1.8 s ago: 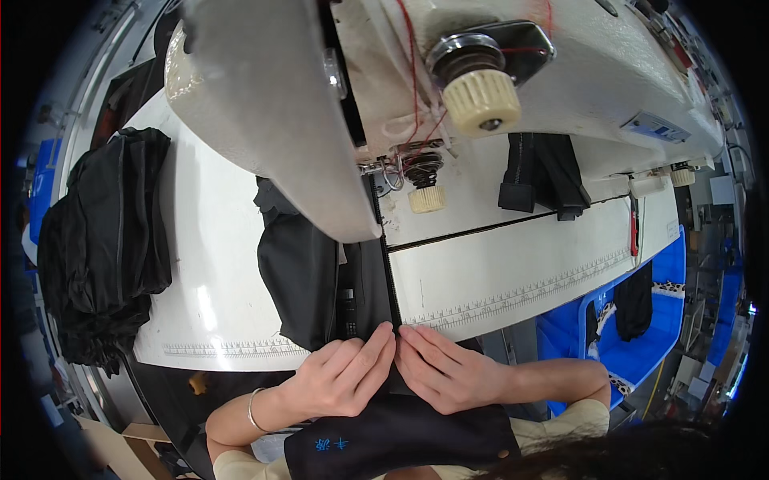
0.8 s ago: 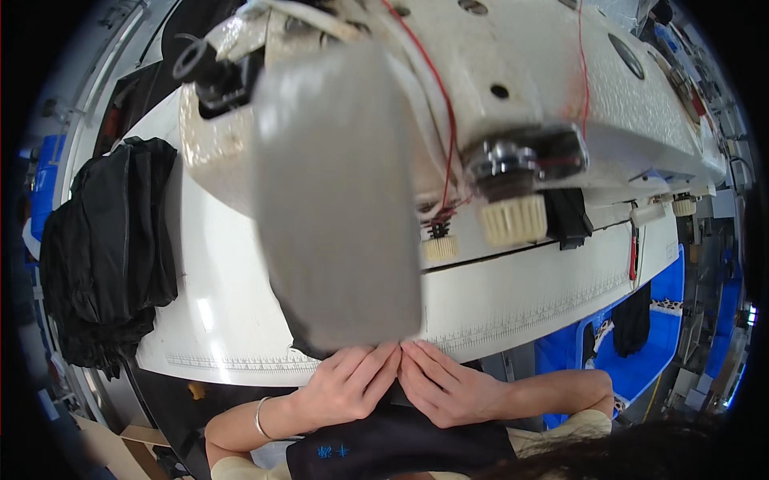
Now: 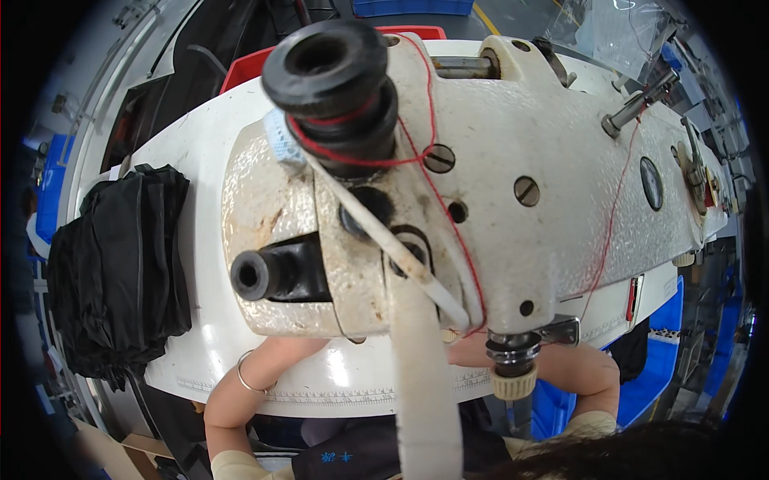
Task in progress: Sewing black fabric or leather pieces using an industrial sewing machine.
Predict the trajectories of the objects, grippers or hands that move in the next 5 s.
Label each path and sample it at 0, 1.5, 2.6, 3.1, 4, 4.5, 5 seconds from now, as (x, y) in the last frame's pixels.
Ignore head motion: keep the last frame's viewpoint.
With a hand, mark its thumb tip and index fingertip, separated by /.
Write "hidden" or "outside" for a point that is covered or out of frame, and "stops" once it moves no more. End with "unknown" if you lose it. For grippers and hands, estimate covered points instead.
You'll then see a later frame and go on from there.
black fabric pouch with binding strip: hidden (278, 182) (248, 337) (245, 330) (246, 276) (271, 305) (270, 299)
left hand: (341, 308)/(360, 291) (350, 273)/(361, 249) (349, 318)/(342, 287) (343, 303)/(346, 277) (354, 268)/(353, 217) (218, 353)/(229, 340) (207, 361)/(227, 331)
right hand: (430, 334)/(410, 319) (423, 288)/(410, 265) (367, 336)/(356, 325) (394, 354)/(368, 349) (425, 350)/(405, 334) (362, 376)/(342, 369) (320, 299)/(313, 286)

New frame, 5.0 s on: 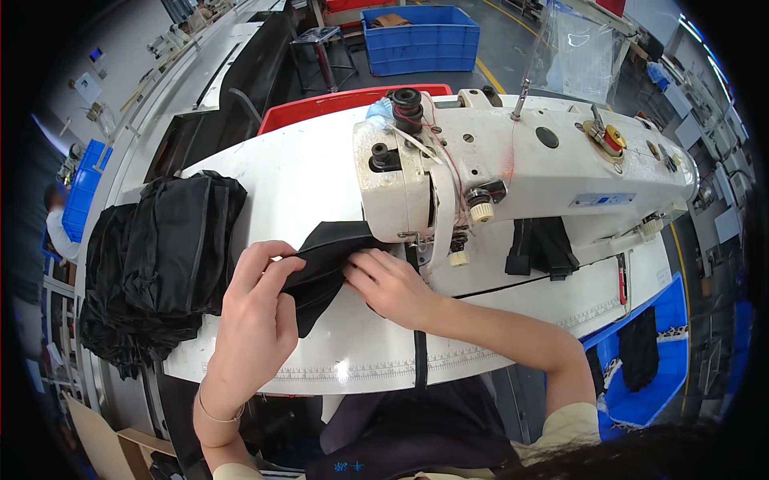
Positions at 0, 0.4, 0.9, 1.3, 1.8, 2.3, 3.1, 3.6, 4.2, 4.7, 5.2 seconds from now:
black fabric pouch with binding strip: (322, 266) (311, 260) (316, 265) (314, 274) (323, 275) (325, 268) (280, 301) (266, 310) (279, 311) (290, 312) (292, 313)
left hand: (266, 299)/(293, 270) (255, 260)/(279, 242) (254, 277)/(277, 259) (372, 291)/(363, 274) (359, 298)/(351, 276) (385, 279)/(391, 266) (381, 310)/(392, 290) (375, 308)/(388, 298) (390, 317)/(399, 298) (390, 313)/(402, 291) (392, 315)/(403, 291)
right hand: (356, 284)/(352, 271) (375, 280)/(366, 264) (371, 273)/(363, 259) (389, 288)/(386, 277) (392, 314)/(387, 296) (411, 409)/(374, 377) (419, 329)/(412, 316) (431, 334)/(418, 330) (428, 336)/(423, 330) (436, 326)/(434, 320) (430, 331)/(435, 323)

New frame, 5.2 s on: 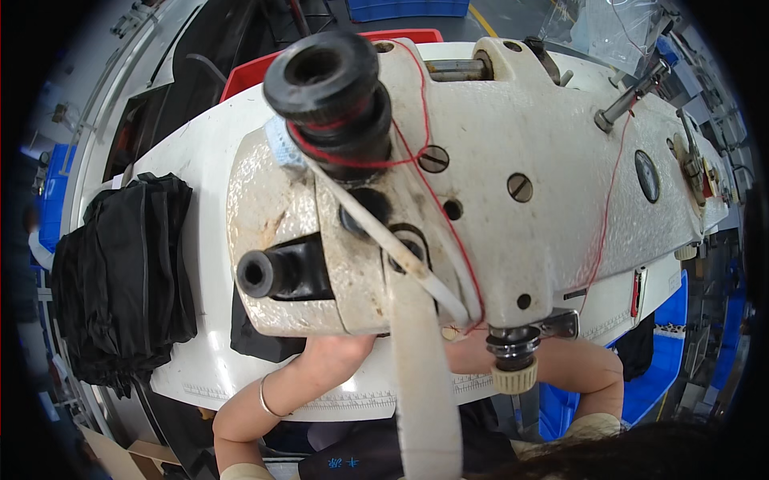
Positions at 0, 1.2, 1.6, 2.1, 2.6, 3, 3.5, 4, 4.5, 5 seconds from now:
black fabric pouch with binding strip: (257, 338) (257, 282) (259, 280) (265, 277) (266, 303) (254, 316) (273, 349) (251, 312) (342, 337) (305, 300)
left hand: (373, 329)/(384, 303) (367, 306)/(380, 288) (365, 306)/(379, 289) (361, 317)/(372, 300) (364, 326)/(379, 303) (349, 327)/(366, 305) (359, 353)/(376, 333) (361, 314)/(378, 296) (372, 417)/(380, 409) (264, 351)/(279, 332)
right hand: (418, 346)/(423, 337) (416, 315)/(399, 302) (440, 316)/(424, 306) (435, 320)/(423, 308) (420, 330)/(407, 318) (423, 339)/(404, 325) (425, 349)/(428, 342) (428, 333)/(416, 318) (427, 398)/(414, 389) (432, 393)/(420, 386)

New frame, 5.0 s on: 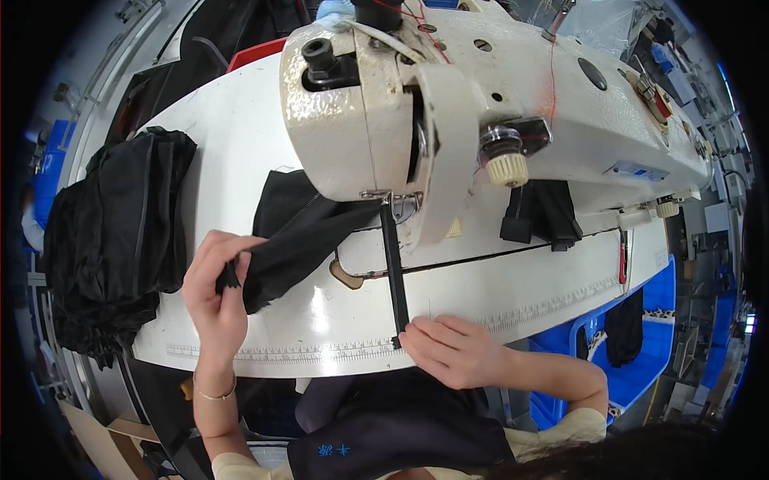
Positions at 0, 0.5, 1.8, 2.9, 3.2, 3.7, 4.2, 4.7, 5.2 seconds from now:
black fabric pouch with binding strip: (300, 234) (334, 284) hidden hidden hidden (296, 272) (274, 155) (285, 152) (293, 148)
left hand: (255, 279)/(273, 255) (380, 357)/(388, 339) (360, 271)/(362, 234) (361, 278)/(375, 267) (359, 270)/(371, 261) (361, 277)/(381, 262) (356, 240)/(374, 213) (357, 232)/(372, 211) (357, 229)/(370, 206)
right hand: (423, 348)/(411, 339) (425, 358)/(416, 340) (435, 289)/(427, 275) (431, 285)/(432, 279) (431, 286)/(431, 280) (424, 250)/(417, 231) (429, 270)/(416, 257) (424, 254)/(425, 253) (406, 244)/(407, 235)

